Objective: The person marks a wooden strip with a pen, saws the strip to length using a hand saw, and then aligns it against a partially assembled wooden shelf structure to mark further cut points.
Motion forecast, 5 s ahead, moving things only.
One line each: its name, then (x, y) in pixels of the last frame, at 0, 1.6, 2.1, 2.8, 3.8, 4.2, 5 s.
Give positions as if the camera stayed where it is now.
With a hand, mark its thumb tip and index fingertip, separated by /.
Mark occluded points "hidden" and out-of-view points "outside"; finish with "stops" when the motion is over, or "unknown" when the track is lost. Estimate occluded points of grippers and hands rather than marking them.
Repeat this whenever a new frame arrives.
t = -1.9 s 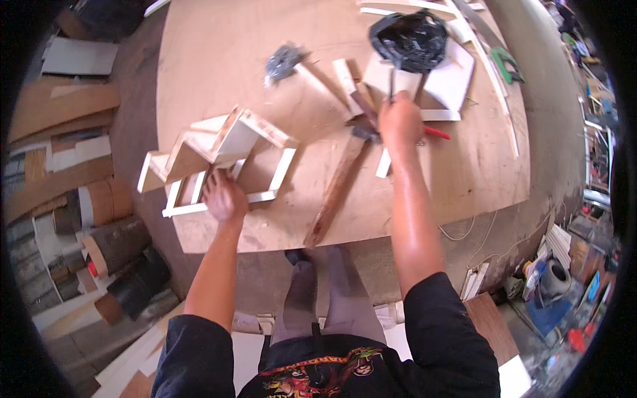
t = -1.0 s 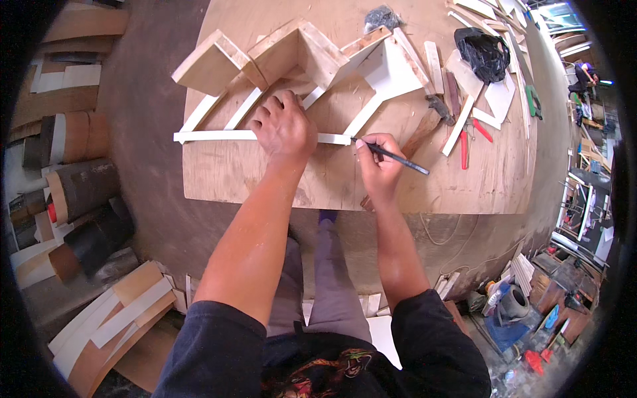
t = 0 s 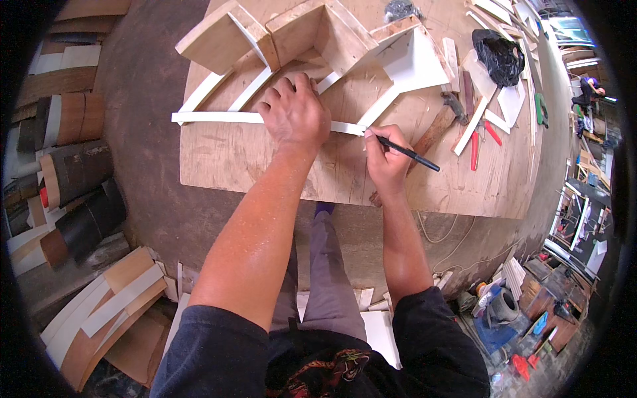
black pen: (402, 150) (368, 165) (372, 169) (343, 124) (339, 120) (325, 141) (304, 107)
left hand: (311, 86)/(300, 86) (218, 74)/(201, 73) (239, 85)/(213, 72) (243, 89)/(213, 73) (242, 88)/(215, 71) (242, 87)/(216, 72) (208, 91)/(204, 78)
right hand: (367, 131)/(370, 133) (353, 135)/(350, 129) (355, 137)/(352, 131) (302, 124)/(304, 119) (302, 121)/(304, 118) (302, 119)/(301, 114) (262, 110)/(266, 108)

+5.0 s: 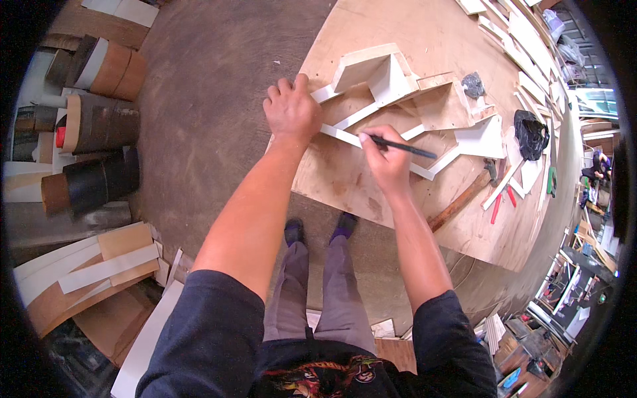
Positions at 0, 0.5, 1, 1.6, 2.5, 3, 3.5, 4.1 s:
black pen: (398, 145) (375, 128) (374, 125) (375, 123) (377, 120) (378, 120) (367, 121) (325, 104)
left hand: (305, 98)/(303, 84) (309, 99)/(305, 84) (310, 99)/(307, 82) (288, 86)/(289, 87) (291, 104)/(292, 109) stops
right hand: (363, 136)/(365, 135) (342, 127)/(345, 130) (342, 127)/(346, 130) (338, 122)/(340, 125) (343, 121)/(345, 125) (342, 120)/(344, 125) (329, 121)/(332, 120) (297, 108)/(299, 111)

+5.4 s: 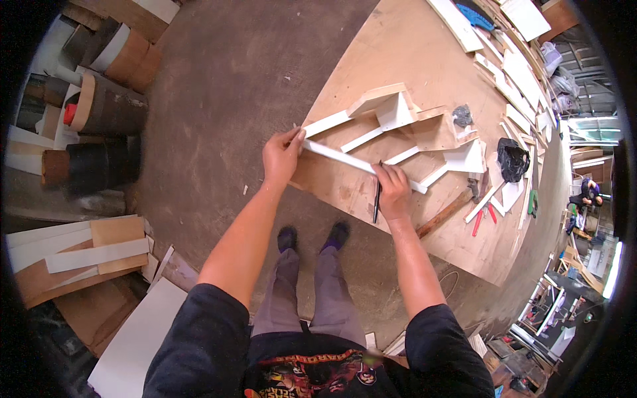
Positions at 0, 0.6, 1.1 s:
black pen: (378, 193) (416, 243) (438, 248)
long white wooden strip: (362, 165) (406, 217) (437, 222)
left hand: (302, 133)/(298, 132) (351, 190)/(344, 183) (376, 164)/(363, 152)
right hand: (377, 177)/(377, 166) (415, 227)/(415, 220) (440, 233)/(442, 227)

